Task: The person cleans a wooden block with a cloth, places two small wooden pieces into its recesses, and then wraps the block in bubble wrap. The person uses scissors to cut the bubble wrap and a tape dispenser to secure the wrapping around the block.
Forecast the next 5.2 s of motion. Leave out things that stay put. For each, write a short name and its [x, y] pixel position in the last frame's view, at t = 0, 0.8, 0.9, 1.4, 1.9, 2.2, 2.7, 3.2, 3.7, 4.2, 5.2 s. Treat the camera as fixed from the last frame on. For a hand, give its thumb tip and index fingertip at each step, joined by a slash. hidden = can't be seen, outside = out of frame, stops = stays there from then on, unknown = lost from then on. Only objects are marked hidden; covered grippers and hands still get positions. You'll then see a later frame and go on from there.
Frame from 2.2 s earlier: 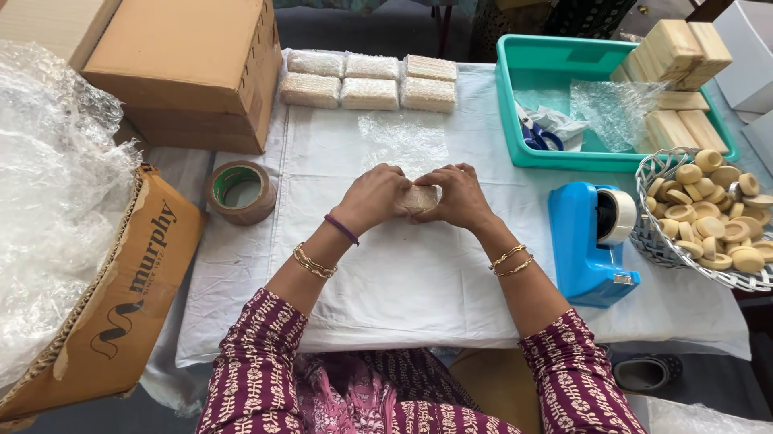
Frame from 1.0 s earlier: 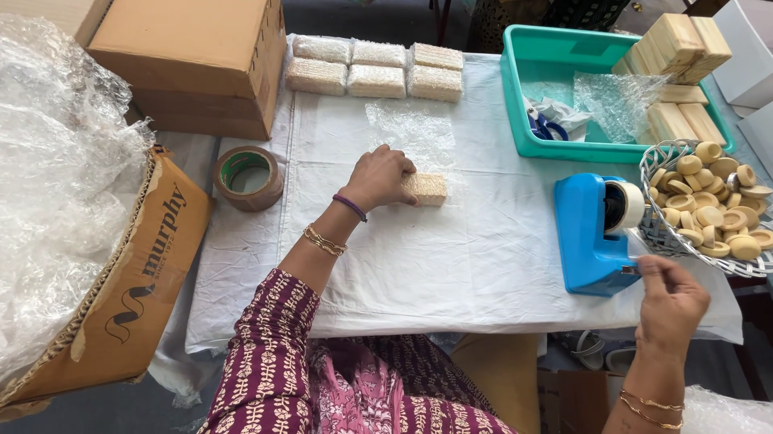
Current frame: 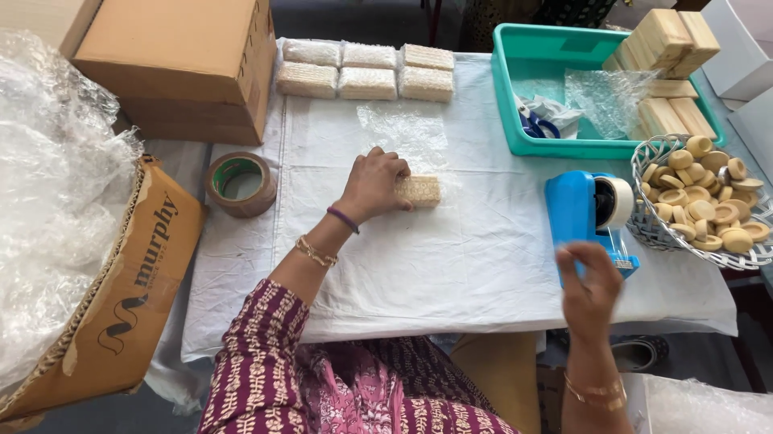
wooden block: [413, 192] [421, 203] [423, 203] [423, 202] [417, 207] [412, 205] [415, 207] [418, 204] [416, 203] [417, 208] [415, 210]
left hand: [414, 212]/[406, 179] [415, 203]/[410, 198] [415, 204]/[411, 198] [415, 209]/[409, 204] [412, 204]/[407, 199] [405, 200]/[404, 191] [405, 198]/[404, 194] [406, 196]/[405, 191] stops
right hand: [558, 253]/[562, 253] [430, 194]/[427, 194] [430, 193]/[427, 189] [435, 179]/[434, 179] [428, 219]/[420, 193] [433, 217]/[426, 194] [632, 256]/[632, 256] [646, 263]/[646, 262] [625, 282]/[628, 282] [541, 292]/[544, 285] [403, 203]/[411, 178]

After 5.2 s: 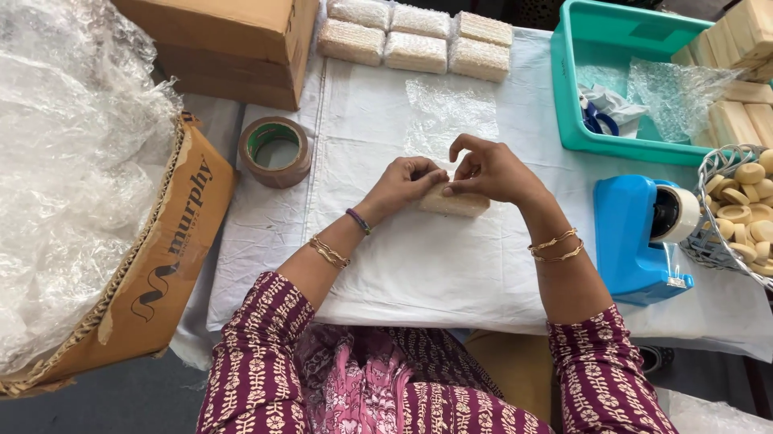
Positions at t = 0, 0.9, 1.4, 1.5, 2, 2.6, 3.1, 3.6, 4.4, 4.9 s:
wooden block: [455, 201] [456, 188] [458, 184] [457, 187] [453, 170] [458, 161] [455, 152] [457, 154] stops
bubble wrap sheet: [452, 130] [467, 121] [460, 136] [461, 138] [457, 132] [457, 125] [452, 128] [453, 135] [455, 154] [458, 155]
left hand: [446, 180]/[445, 183] [443, 169]/[440, 148] [442, 211]/[433, 160] [444, 217]/[444, 160] [439, 175]/[427, 159] [447, 165]/[443, 146] [449, 160]/[453, 130] [441, 175]/[445, 140] [443, 157]/[436, 126] [446, 186]/[450, 136]
right hand: [444, 193]/[455, 166] [459, 187]/[455, 170] [466, 214]/[465, 172] [465, 214]/[464, 174] [473, 175]/[471, 164] [470, 164]/[473, 150] [470, 141]/[470, 131] [470, 179]/[471, 144] [482, 145]/[480, 149] [470, 176]/[474, 147]

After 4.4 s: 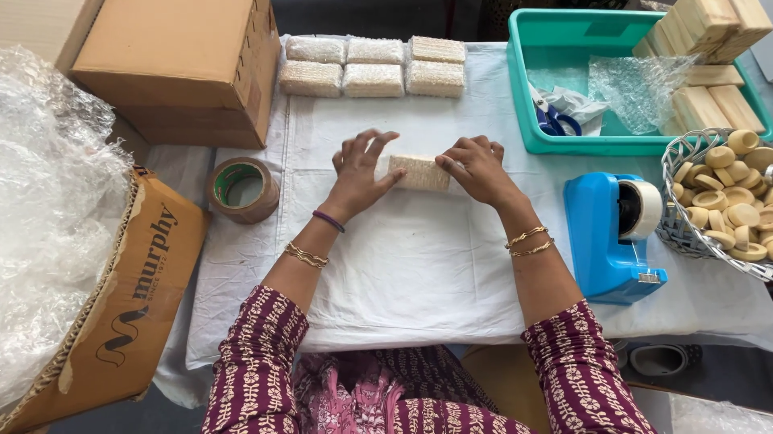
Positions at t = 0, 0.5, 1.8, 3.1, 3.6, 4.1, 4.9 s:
left hand: [405, 177]/[395, 149] [410, 205]/[407, 157] [402, 166]/[402, 160] [399, 178]/[398, 167] [398, 177]/[397, 165] [398, 180]/[402, 144] [395, 172]/[411, 163]
right hand: [439, 162]/[441, 165] [431, 192]/[433, 165] [424, 181]/[420, 158] [652, 256]/[660, 262] [677, 269]/[674, 276] [626, 305]/[633, 305] [425, 147]/[431, 148]

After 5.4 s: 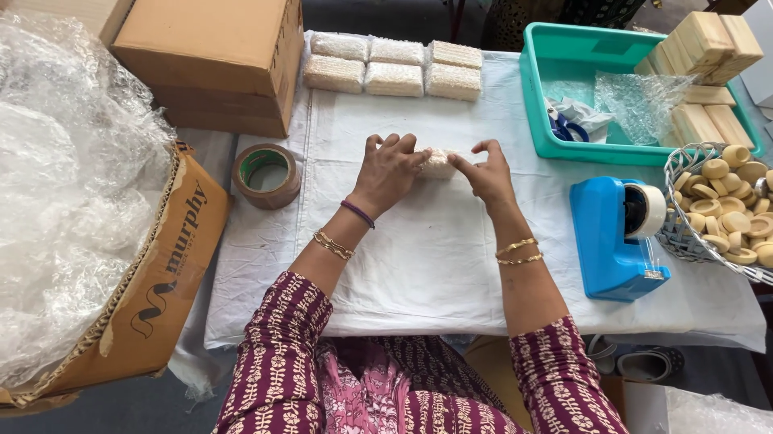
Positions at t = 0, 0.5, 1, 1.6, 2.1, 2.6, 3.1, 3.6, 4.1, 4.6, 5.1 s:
wooden block: [434, 164] [434, 164] [432, 163] [434, 161] [434, 159] [435, 158] [430, 150] [430, 146] [427, 150] [429, 149] [449, 148]
bubble wrap sheet: [434, 164] [434, 164] [432, 163] [434, 161] [434, 159] [435, 158] [430, 150] [430, 146] [427, 150] [429, 149] [449, 148]
left hand: [414, 163]/[428, 156] [414, 164]/[428, 157] [416, 167]/[427, 137] [417, 167]/[418, 158] [418, 167]/[415, 160] [418, 167]/[421, 153] [419, 167]/[414, 155] [417, 165]/[415, 158] [417, 170]/[418, 144] [417, 166]/[410, 140] [424, 158]/[423, 137]
right hand: [448, 158]/[474, 153] [433, 198]/[459, 157] [457, 197]/[482, 141] [653, 257]/[659, 262] [672, 282]/[673, 283] [654, 298]/[662, 307] [487, 204]/[488, 205] [420, 143]/[440, 137] [426, 153]/[442, 153] [426, 172]/[415, 147] [446, 156]/[454, 137]

